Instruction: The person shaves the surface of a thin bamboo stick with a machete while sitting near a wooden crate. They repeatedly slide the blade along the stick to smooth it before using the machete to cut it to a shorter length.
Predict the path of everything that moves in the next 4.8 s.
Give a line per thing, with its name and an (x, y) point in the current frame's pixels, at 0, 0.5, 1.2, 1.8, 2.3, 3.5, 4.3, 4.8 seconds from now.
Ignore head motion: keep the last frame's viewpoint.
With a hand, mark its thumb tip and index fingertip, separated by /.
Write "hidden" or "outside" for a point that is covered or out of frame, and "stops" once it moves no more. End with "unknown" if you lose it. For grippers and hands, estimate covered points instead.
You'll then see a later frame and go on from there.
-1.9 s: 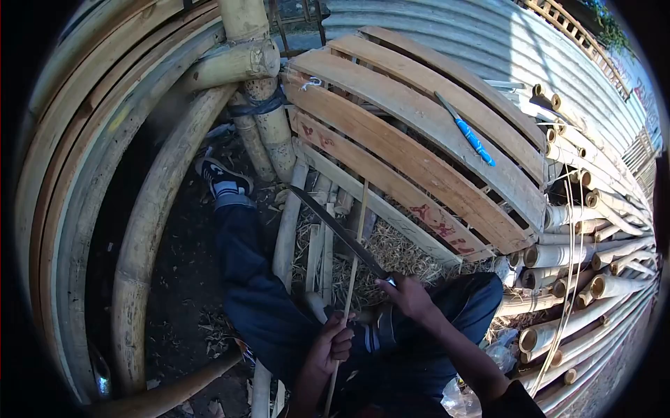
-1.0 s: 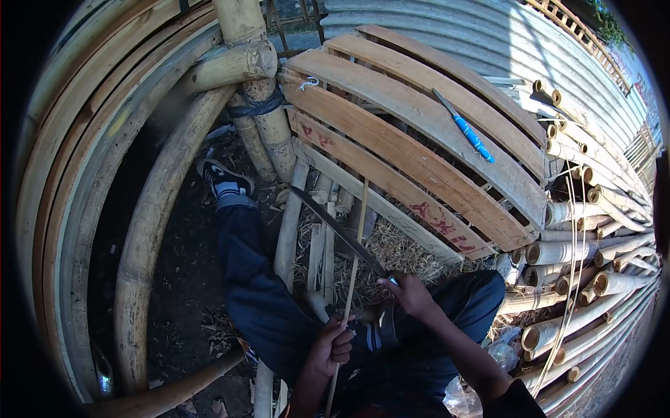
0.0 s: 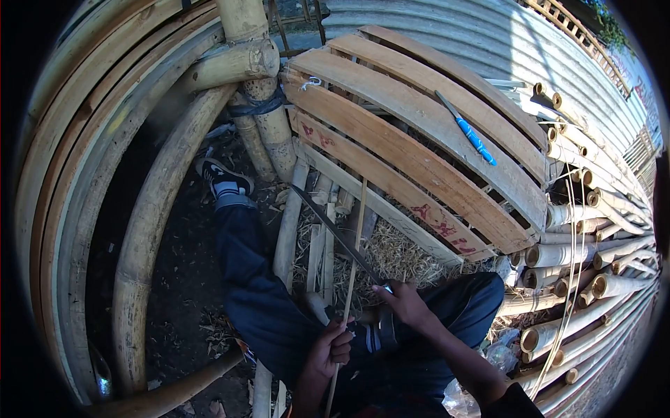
long dark machete: (344, 241) (339, 243) (340, 241) (347, 235) (340, 245) (341, 239) (345, 228) (333, 251)
right hand: (379, 289)/(385, 291) (377, 287)/(390, 290) (374, 291)/(388, 296) (383, 281)/(391, 287) (376, 288)/(388, 290) (373, 285)/(386, 293) (378, 277)/(390, 288) (374, 298)/(386, 305)

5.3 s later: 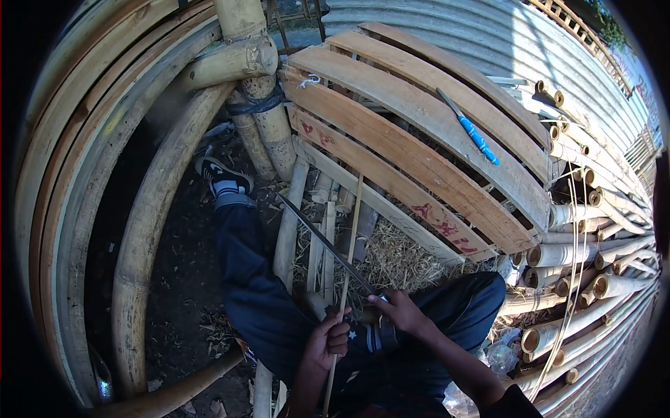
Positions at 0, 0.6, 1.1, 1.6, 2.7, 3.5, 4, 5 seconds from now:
long dark machete: (335, 252) (324, 254) (335, 246) (333, 248) (339, 241) (334, 233) (354, 222) (348, 221)
right hand: (372, 298)/(382, 307) (370, 301)/(384, 302) (374, 291)/(387, 295) (372, 294)/(382, 303) (378, 281)/(388, 287) (373, 273)/(385, 284) (381, 269)/(391, 275) (376, 267)/(387, 283)

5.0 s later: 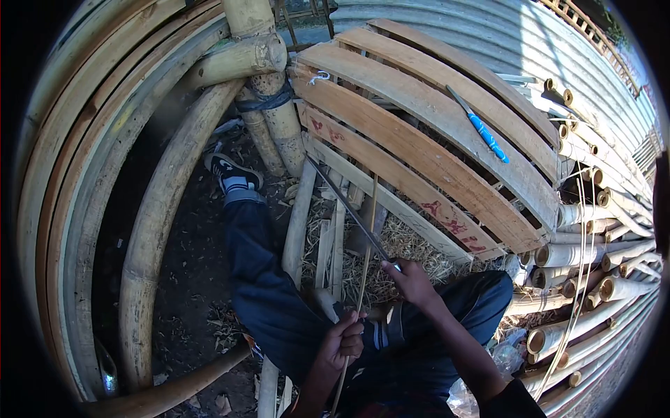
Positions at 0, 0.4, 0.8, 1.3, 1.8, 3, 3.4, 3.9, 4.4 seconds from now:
long dark machete: (357, 217) (344, 228) (335, 249) (337, 246) (339, 226) (334, 245) (337, 240) (322, 247) (343, 235)
thin bamboo stick: (362, 291) (360, 295) (358, 294) (356, 291) (354, 289) (349, 287) stops
left hand: (349, 314)/(361, 314) (348, 319)/(362, 318) (346, 316)/(357, 315) (345, 310)/(356, 311) (344, 311)/(354, 310) (339, 307)/(350, 307) (337, 304)/(348, 303) (338, 300)/(347, 299) (340, 306)/(348, 306)
right hand: (385, 264)/(396, 280) (378, 275)/(392, 287) (376, 299)/(392, 310) (375, 294)/(386, 310) (371, 276)/(383, 291) (373, 297)/(385, 315) (369, 294)/(378, 314) (366, 295)/(377, 312) (372, 282)/(382, 301)

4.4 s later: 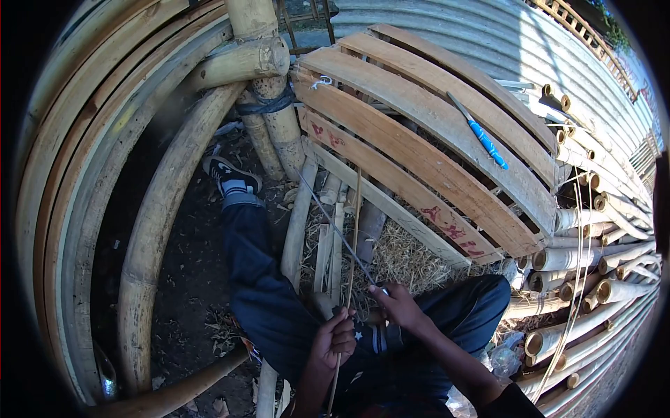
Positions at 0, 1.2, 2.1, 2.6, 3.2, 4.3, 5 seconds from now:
long dark machete: (343, 239) (330, 245) (332, 244) (325, 238) (348, 220) (358, 215) (361, 223)
thin bamboo stick: (351, 288) hidden (346, 287) (347, 284) (355, 290) (363, 299) (366, 297)
right hand: (371, 287)/(382, 305) (366, 295)/(378, 311) (365, 293)/(375, 311) (362, 288)/(374, 300) (376, 268)/(386, 280) (384, 264)/(389, 285) (382, 268)/(390, 288)

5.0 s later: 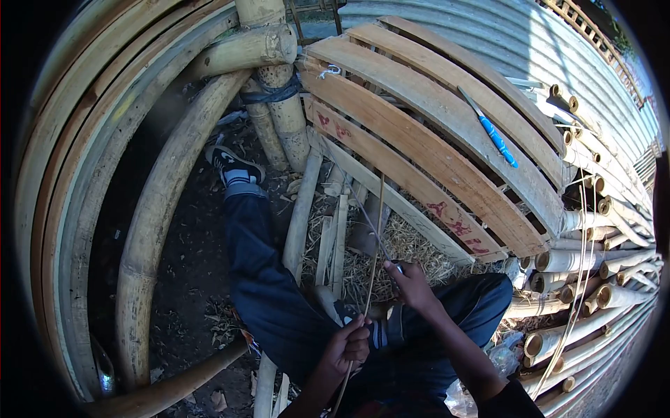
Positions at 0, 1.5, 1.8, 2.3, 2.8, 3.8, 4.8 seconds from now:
long dark machete: (366, 216) (342, 228) (345, 224) (327, 230) (354, 216) (348, 226) (349, 225)
right hand: (386, 263)/(394, 284) (371, 281)/(380, 300) (371, 279)/(378, 300) (366, 285)/(382, 295) (381, 269)/(389, 285) (375, 279)/(386, 297) (376, 278)/(384, 297)

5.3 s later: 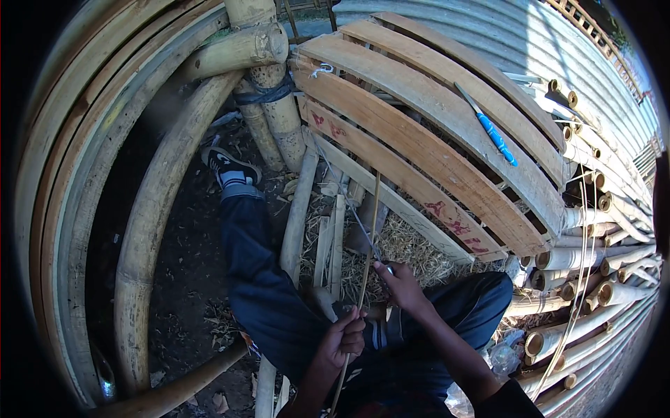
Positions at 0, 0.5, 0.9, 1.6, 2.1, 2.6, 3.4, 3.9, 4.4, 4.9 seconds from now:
long dark machete: (356, 216) (349, 211) (346, 230) (352, 217) (353, 215) (352, 215) (344, 221) (351, 226) (331, 240) (343, 239)
right hand: (377, 264)/(383, 283) (376, 269)/(383, 290) (373, 287)/(383, 306) (374, 274)/(380, 297) (375, 273)/(381, 296) (375, 273)/(379, 293) (371, 279)/(378, 295) (384, 275)/(395, 292) (378, 290)/(389, 294) (387, 287)/(399, 300)

